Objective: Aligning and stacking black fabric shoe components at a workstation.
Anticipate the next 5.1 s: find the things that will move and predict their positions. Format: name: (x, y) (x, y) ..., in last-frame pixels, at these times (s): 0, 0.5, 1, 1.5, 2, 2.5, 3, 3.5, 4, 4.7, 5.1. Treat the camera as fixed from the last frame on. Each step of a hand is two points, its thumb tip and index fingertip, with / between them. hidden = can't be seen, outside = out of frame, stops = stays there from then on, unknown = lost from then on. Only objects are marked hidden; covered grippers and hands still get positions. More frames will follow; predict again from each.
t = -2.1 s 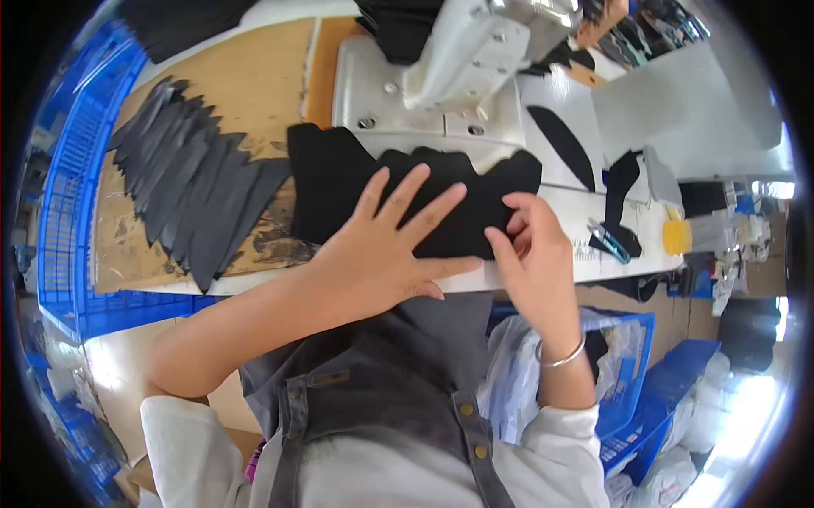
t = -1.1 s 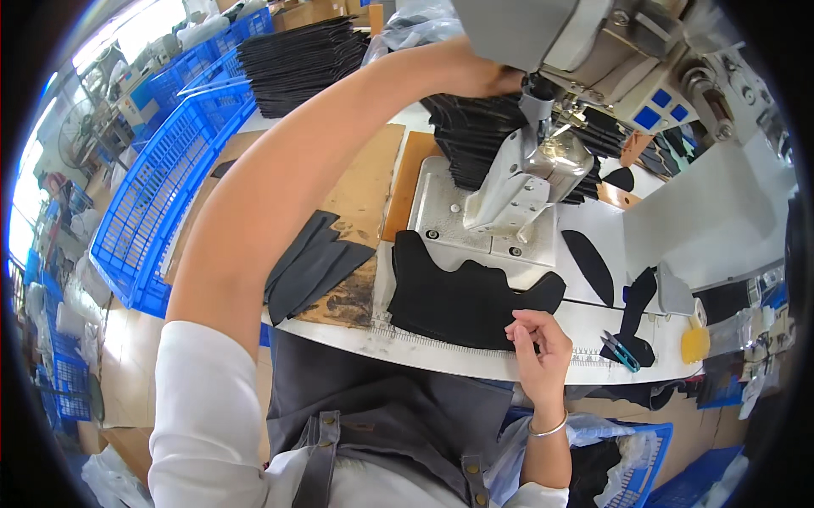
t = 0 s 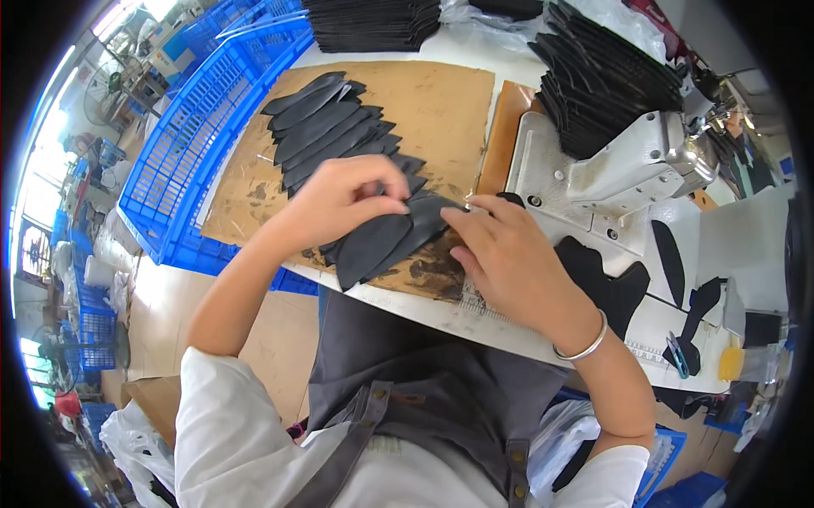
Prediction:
black leaf-shaped patch: (374, 244) (203, 274) (517, 280) (553, 304) (554, 303) (557, 306) (558, 308) (551, 301) (550, 301) (566, 312) (566, 312)
left hand: (395, 211)/(384, 202) (140, 263)/(166, 259) (508, 279)/(531, 212) (535, 294)/(516, 275) (542, 300)/(523, 272) (544, 304)/(529, 273) (542, 300)/(531, 272) (533, 291)/(511, 269) (525, 294)/(512, 271) (531, 370)/(573, 318) (529, 376)/(565, 335)
right hand: (463, 253)/(458, 218) (461, 201)/(458, 171) (540, 314)/(549, 314) (583, 314)/(601, 334) (583, 328)/(603, 330) (585, 330)/(605, 327) (579, 331)/(604, 324) (564, 330)/(602, 312) (564, 329)/(605, 313) (596, 320)/(610, 331) (595, 329)/(610, 334)

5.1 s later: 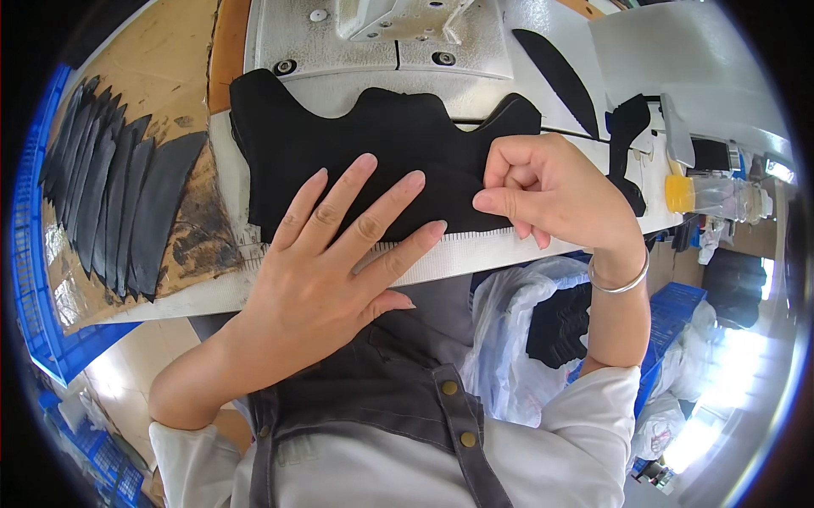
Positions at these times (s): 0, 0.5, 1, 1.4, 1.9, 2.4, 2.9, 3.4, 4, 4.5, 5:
black leaf-shaped patch: (163, 206) (163, 206) (163, 206) (163, 206) (163, 206) (163, 206) (163, 206) (164, 232) (146, 232) (161, 208) (125, 224)
left hand: (402, 306)/(428, 232) (398, 305)/(432, 230) (430, 306)/(503, 225) (451, 282)/(480, 185) unknown
right hand: (474, 205)/(503, 204) (475, 208)/(503, 207) (508, 188)/(509, 160) (508, 225)/(503, 181) (468, 209)/(485, 149) (440, 208)/(446, 152) (456, 202)/(451, 151) (467, 203)/(457, 162) (264, 270)/(217, 250) (178, 280)/(163, 269) (140, 192)/(155, 197)

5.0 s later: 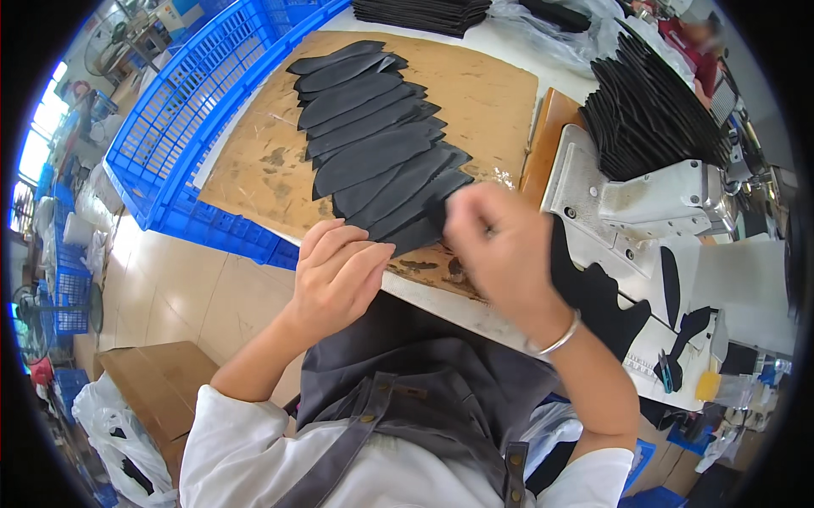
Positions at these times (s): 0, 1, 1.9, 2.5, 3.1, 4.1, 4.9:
black leaf-shaped patch: (441, 213) (590, 328) (583, 331) (582, 332) (576, 325) (587, 336) hidden
left hand: (378, 261)/(387, 248) (572, 321)/(542, 296) (565, 328)/(546, 293) (557, 326)/(545, 296) (554, 313)/(541, 292) (555, 380)/(593, 312) (536, 376)/(594, 320)
right hand: (462, 206)/(464, 216) (613, 354)/(629, 347) (588, 354)/(605, 356) (577, 352)/(613, 334) (573, 348)/(617, 316) (604, 342)/(614, 327) (588, 360)/(613, 325)

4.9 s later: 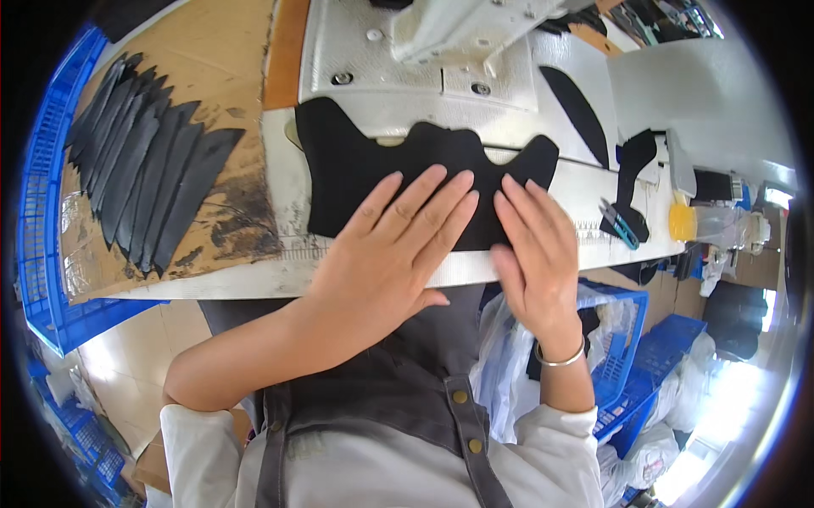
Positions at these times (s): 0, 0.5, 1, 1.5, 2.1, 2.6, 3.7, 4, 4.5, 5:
black scalloped shoe panel: (426, 180) (298, 143) outside hidden hidden hidden hidden hidden hidden hidden
short stack of black shoe panels: hidden (582, 348) (582, 348) (582, 348) (582, 348) (578, 346) (523, 222) (500, 198) stops
left hand: (428, 302)/(468, 205) (135, 255)/(127, 135) unknown
right hand: (492, 256)/(506, 198) (512, 280)/(545, 235) (482, 233)/(488, 200) (574, 269)/(592, 256) (534, 346)/(575, 342) (531, 342)/(565, 336) (566, 224)/(508, 136) (631, 24)/(611, 33) outside outside

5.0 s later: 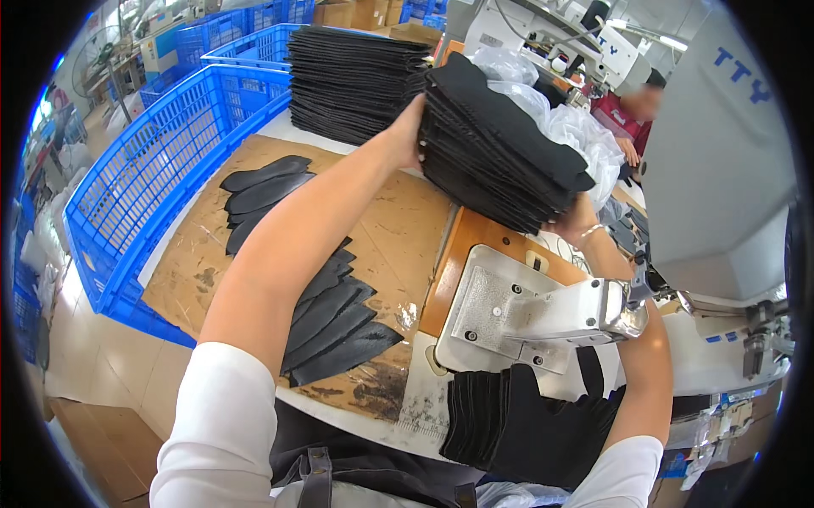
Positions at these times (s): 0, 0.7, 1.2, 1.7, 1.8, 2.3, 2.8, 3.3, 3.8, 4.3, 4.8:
black leaf-shaped patch: hidden hidden hidden hidden hidden hidden (260, 301) (260, 301) (260, 301) (222, 300) (242, 303)
tall stack of black shoe panels: (499, 146) (471, 138) (479, 147) (479, 147) (479, 142) (461, 130) (459, 141) stops
stained brown cardboard sheet: (308, 267) (308, 267) (288, 284) stops
left hand: (429, 88)/(460, 121) (404, 128)/(398, 141) (398, 235)/(388, 191) (451, 197)/(466, 133) (466, 204)/(517, 163) (449, 179)/(511, 148) (372, 259)/(372, 243) (210, 312)/(197, 304) (217, 305)/(205, 315) (202, 294)/(212, 307) (230, 333)/(213, 282)
right hand: (568, 173)/(540, 179) (551, 162)/(525, 176) (599, 228)/(590, 223) (541, 236)/(540, 221) (509, 225)/(509, 211) (499, 213)/(496, 197) (612, 306)/(617, 289) outside/(522, 504) (266, 409)/(264, 381) (211, 305)/(227, 310) (237, 311)/(245, 311)

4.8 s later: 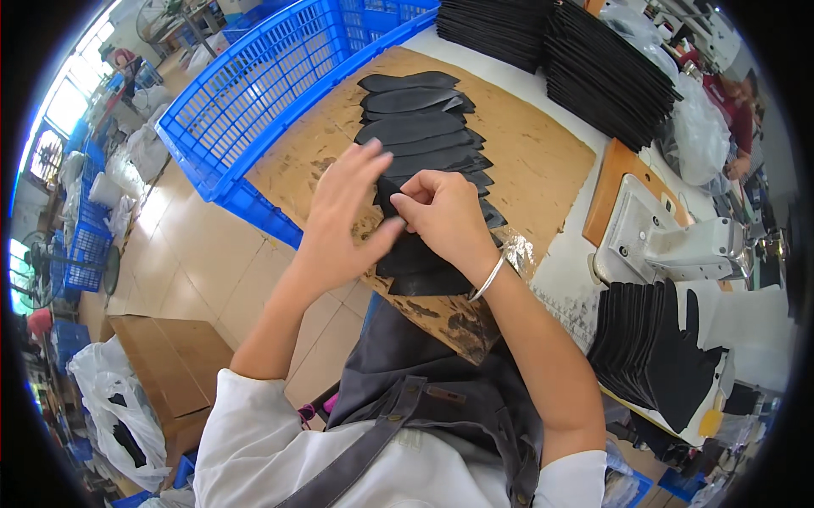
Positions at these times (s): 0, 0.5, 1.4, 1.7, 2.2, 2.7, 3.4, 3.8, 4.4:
black leaf-shaped patch: (394, 197) (475, 175) (690, 396) (684, 366) (695, 361) (641, 357) (634, 361) (633, 362) (629, 355)
short stack of black shoe panels: (655, 349) (655, 349) (662, 365) (636, 338) (656, 332) stops
left hand: (392, 220)/(386, 161) (400, 241)/(396, 176) (605, 389)/(674, 370) (565, 367)/(641, 322) (676, 387)/(674, 352) (635, 361)/(619, 309) (625, 364)/(618, 316) (623, 366)/(618, 316) (627, 346)/(615, 322)
right hand: (398, 199)/(405, 202) (508, 178)/(510, 183) (719, 417)/(721, 379) (720, 388)/(713, 375) (747, 401)/(737, 384) (653, 387)/(670, 392) (648, 389)/(665, 393) (647, 387)/(666, 391) (624, 394)/(632, 381)

